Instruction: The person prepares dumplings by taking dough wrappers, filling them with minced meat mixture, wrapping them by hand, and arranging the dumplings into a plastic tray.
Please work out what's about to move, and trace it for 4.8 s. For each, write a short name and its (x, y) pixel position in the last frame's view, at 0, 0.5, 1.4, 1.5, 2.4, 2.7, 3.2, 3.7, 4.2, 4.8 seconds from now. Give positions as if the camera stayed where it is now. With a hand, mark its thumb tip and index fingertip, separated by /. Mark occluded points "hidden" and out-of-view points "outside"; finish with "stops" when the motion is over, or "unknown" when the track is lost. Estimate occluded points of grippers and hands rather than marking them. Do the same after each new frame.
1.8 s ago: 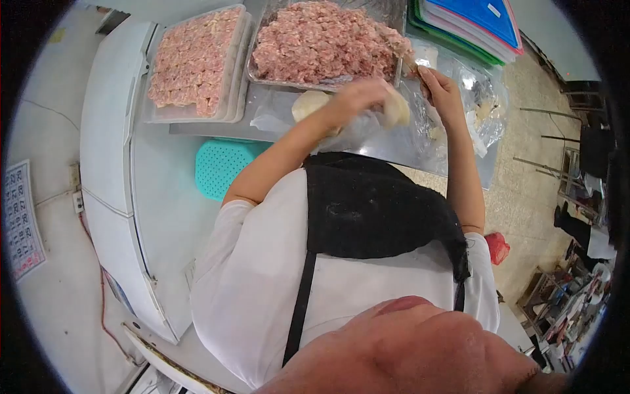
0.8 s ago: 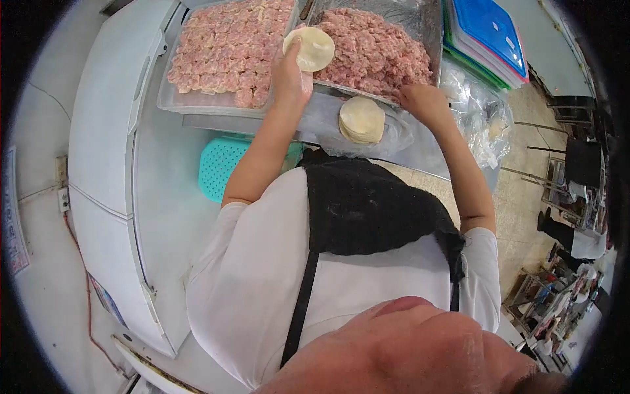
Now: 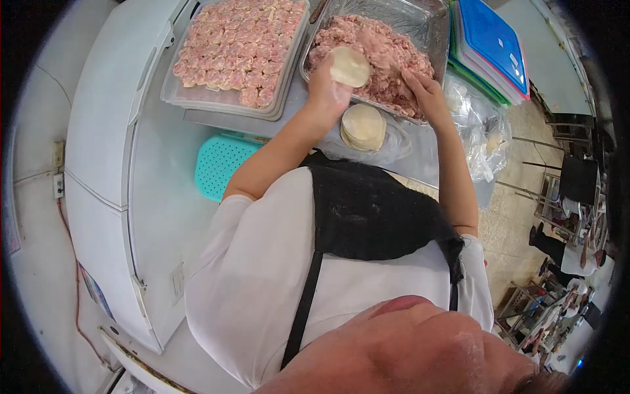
flat spatula knife: (396, 62) (389, 71) (412, 98) (412, 96) (416, 91) (401, 71) (323, 83) (394, 150) (390, 139) (323, 79)
dumpling with round wrapper: (349, 67) (353, 53) (384, 84) (385, 84) (388, 80) (338, 66) (202, 77) (177, 76) stops
left hand: (328, 54)/(343, 47) (324, 27)/(357, 27) (403, 104)/(401, 74) (399, 103)/(393, 72) (405, 104)/(398, 69) (356, 92)/(347, 47) (207, 98)/(200, 74) (179, 83)/(166, 61) (172, 82)/(169, 65) (299, 129)/(321, 75)
right hand: (404, 77)/(399, 76) (415, 95)/(410, 79) (434, 115)/(425, 101) (431, 108)/(421, 96) (448, 110)/(443, 93) (428, 94)/(422, 82) (341, 107)/(344, 93) (396, 162)/(394, 150) (385, 164)/(385, 150) (352, 113)/(354, 104)

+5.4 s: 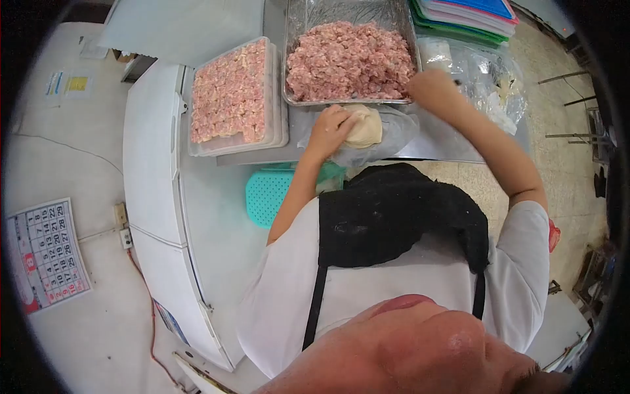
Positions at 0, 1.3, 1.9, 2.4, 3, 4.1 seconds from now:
flat spatula knife: (408, 87) (375, 92) (347, 58) (347, 56) (364, 62) (379, 66)
dumpling with round wrapper: (362, 125) (369, 121) (316, 56) (317, 54) (329, 62) (339, 72)
left hand: (353, 122)/(353, 115) (376, 120)/(368, 112) (281, 47)/(309, 32) (276, 45)/(310, 36) (356, 74)/(356, 48) (360, 84)/(341, 59)
right hand: (419, 89)/(422, 89) (382, 89)/(389, 93) (361, 70)/(367, 71) (380, 66)/(379, 61) (392, 68)/(386, 68) (409, 65)/(403, 58)

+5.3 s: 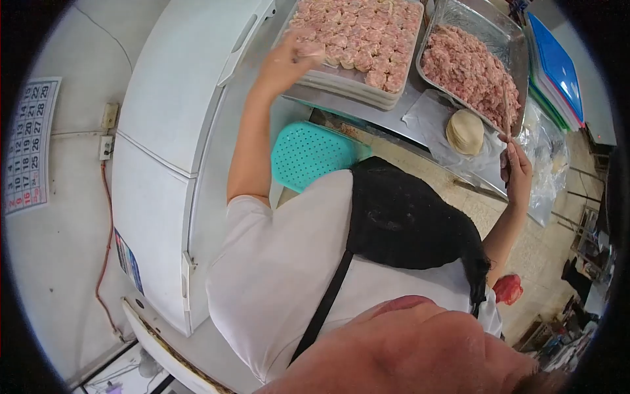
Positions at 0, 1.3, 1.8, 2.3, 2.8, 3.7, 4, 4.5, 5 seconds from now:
flat spatula knife: (508, 123) (516, 103) (513, 131) (523, 130) (496, 117) (486, 112) hidden hidden hidden
dumpling with round wrapper: (305, 52) (348, 53) hidden hidden hidden hidden hidden hidden hidden
dumpling with round wrapper: hidden hidden (478, 132) (472, 110) (438, 106) (441, 110) (434, 119) (450, 114) (464, 118)
left hand: (318, 59)/(308, 35) (375, 59)/(373, 46) (477, 134)/(471, 126) (474, 103)/(469, 102) (436, 90)/(432, 88) (436, 102)/(442, 94) (433, 114)/(434, 103) (444, 109)/(438, 97) (462, 109)/(455, 101)
right hand: (510, 144)/(501, 136) (516, 118)/(505, 123) (522, 137)/(523, 138) (536, 133)/(536, 134) (504, 116)/(507, 123) (488, 111)/(490, 114) (487, 112)/(488, 113) (488, 112)/(488, 110) (491, 113)/(492, 115)

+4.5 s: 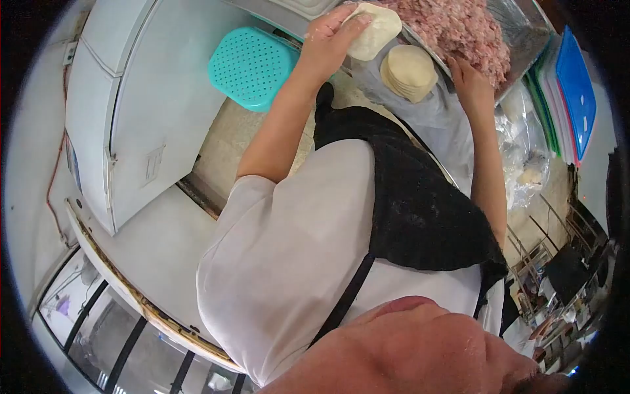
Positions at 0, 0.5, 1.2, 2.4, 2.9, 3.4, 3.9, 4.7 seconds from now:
flat spatula knife: hidden hidden (461, 57) (470, 49) (462, 41) (515, 29) (490, 39) (531, 68)
dumpling with round wrapper: (372, 31) (389, 38) (446, 11) (416, 55) (402, 66) outside outside (472, 2)
stack of round dough wrappers: (408, 73) (408, 73) (408, 73) (414, 61) (403, 49) (406, 56) stops
left hand: (360, 20)/(362, 8) (384, 23)/(383, 15) (447, 12)/(450, 2) (411, 67)/(423, 65) (401, 87)/(416, 87) outside outside outside
right hand: (451, 62)/(456, 64) (454, 63)/(458, 69) (465, 59)/(469, 70) (475, 52)/(477, 59) (467, 46)/(474, 53) (519, 36)/(505, 32) (496, 57)/(500, 49) (537, 67)/(531, 63)

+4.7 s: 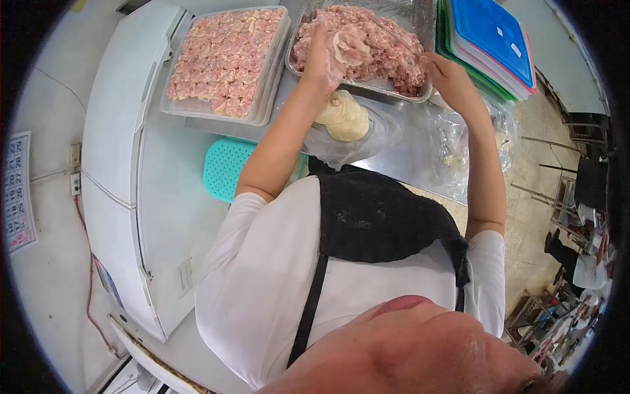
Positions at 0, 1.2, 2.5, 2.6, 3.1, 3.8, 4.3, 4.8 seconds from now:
flat spatula knife: (421, 62) (372, 78) (357, 103) (362, 110) (418, 75) (414, 71) (412, 89) (330, 61)
dumpling with round wrapper: (348, 48) (296, 41) (321, 94) (324, 93) (372, 70) (369, 65) (375, 74) (267, 76)
left hand: (318, 20)/(355, 27) (266, 23)/(294, 22) (332, 104)/(318, 84) (337, 105)/(324, 85) (393, 86)/(379, 49) (388, 76)/(376, 56) (392, 101)/(388, 64) (287, 92)/(282, 67)
right hand: (423, 58)/(420, 56) (378, 80)/(388, 84) (384, 109)/(392, 112) (385, 114)/(388, 115) (447, 94)/(437, 90) (442, 89)/(436, 73) (440, 112)/(434, 99) (366, 84)/(364, 65)

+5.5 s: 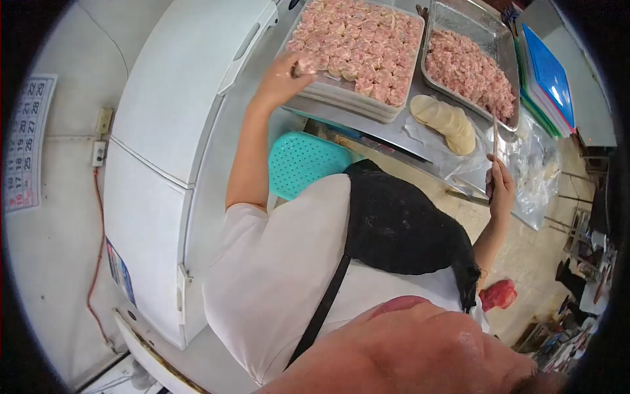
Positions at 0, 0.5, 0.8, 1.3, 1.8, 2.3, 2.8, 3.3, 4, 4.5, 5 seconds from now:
flat spatula knife: (495, 146) (499, 148) (513, 131) (516, 92) (519, 102) (500, 118) (499, 104) (492, 87) (508, 90) (497, 92) (511, 83)
dumpling with round wrapper: (305, 67) (343, 73) (349, 72) hidden hidden hidden hidden hidden hidden hidden hidden
dumpling with round wrapper: hidden hidden hidden hidden (466, 126) (455, 122) (463, 113) (473, 104) (499, 91) (484, 69) (483, 64)
left hand: (311, 78)/(302, 49) (347, 82)/(349, 48) (346, 79)/(348, 54) (459, 109)/(465, 97) (470, 142)/(470, 131) (455, 125)/(450, 121) (465, 110)/(463, 111) (474, 88)/(478, 91) (488, 75)/(494, 73) (462, 44)/(480, 48) (471, 31)/(484, 44)
right hand: (495, 163)/(489, 156) (500, 167)/(493, 159) (515, 150)/(503, 149) (525, 99)/(527, 103) (528, 111)/(528, 111) (505, 118)/(507, 123) (504, 104)/(506, 111) (498, 93)/(491, 98) (504, 110)/(501, 104) (505, 105)/(501, 95) (523, 110)/(520, 93)

